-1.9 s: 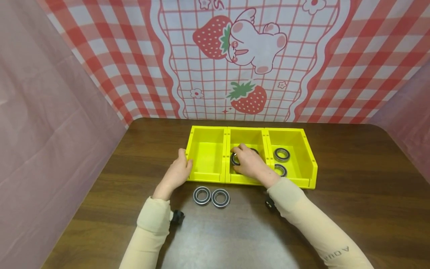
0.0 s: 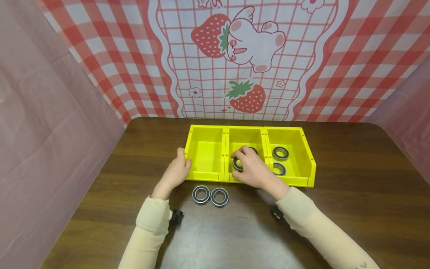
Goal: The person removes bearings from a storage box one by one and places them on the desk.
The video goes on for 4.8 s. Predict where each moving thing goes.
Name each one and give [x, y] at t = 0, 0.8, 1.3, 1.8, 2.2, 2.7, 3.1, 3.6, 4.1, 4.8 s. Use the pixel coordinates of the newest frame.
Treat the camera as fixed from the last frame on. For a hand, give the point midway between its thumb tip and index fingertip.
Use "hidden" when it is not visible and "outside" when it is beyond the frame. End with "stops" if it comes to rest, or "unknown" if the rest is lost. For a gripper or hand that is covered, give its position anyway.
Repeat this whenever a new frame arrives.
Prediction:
black and silver ring bearing: [241, 164] [240, 173] [241, 183] [242, 195] [242, 197] [243, 199] stops
right hand: [237, 164] [237, 173] [238, 182] [238, 196] [238, 199] [239, 202] stops

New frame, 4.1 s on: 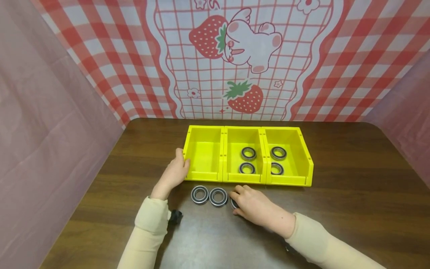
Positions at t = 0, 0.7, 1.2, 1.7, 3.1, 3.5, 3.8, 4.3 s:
right hand: [235, 202] [235, 203] [235, 203] [234, 200] [243, 161] [242, 163] stops

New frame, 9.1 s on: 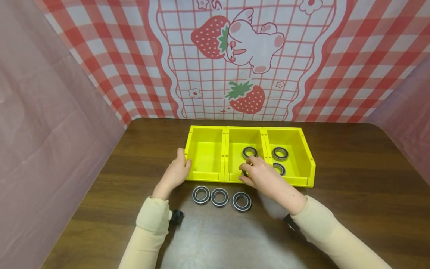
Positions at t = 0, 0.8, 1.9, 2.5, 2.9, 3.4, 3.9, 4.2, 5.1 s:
black and silver ring bearing: [249, 173] [257, 188] [261, 202] [264, 205] stops
right hand: [243, 174] [249, 190] [256, 205] [259, 208] [258, 209] [258, 208] [257, 208] [257, 206] [249, 176]

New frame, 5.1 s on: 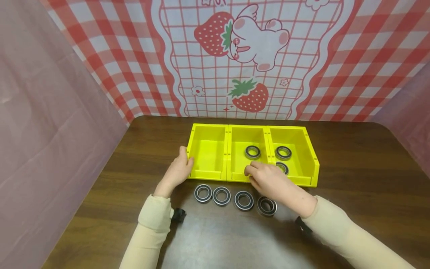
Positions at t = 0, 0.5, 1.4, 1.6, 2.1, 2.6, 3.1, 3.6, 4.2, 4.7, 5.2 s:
right hand: [252, 176] [252, 161] [253, 153] [254, 154] [251, 153] [251, 152] [251, 152] [251, 153] [252, 154] [251, 153] [249, 156]

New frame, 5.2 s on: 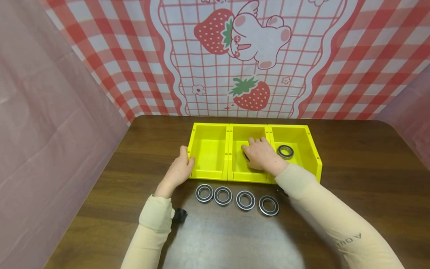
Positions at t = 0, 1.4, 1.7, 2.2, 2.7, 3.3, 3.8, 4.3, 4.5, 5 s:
black and silver ring bearing: [251, 153] [247, 150] [247, 149] [246, 149] [246, 151] [248, 155] [253, 159] [257, 163] [261, 166] [266, 169]
right hand: [251, 155] [245, 152] [244, 150] [243, 149] [243, 151] [243, 154] [247, 157] [251, 161] [254, 163] [260, 168]

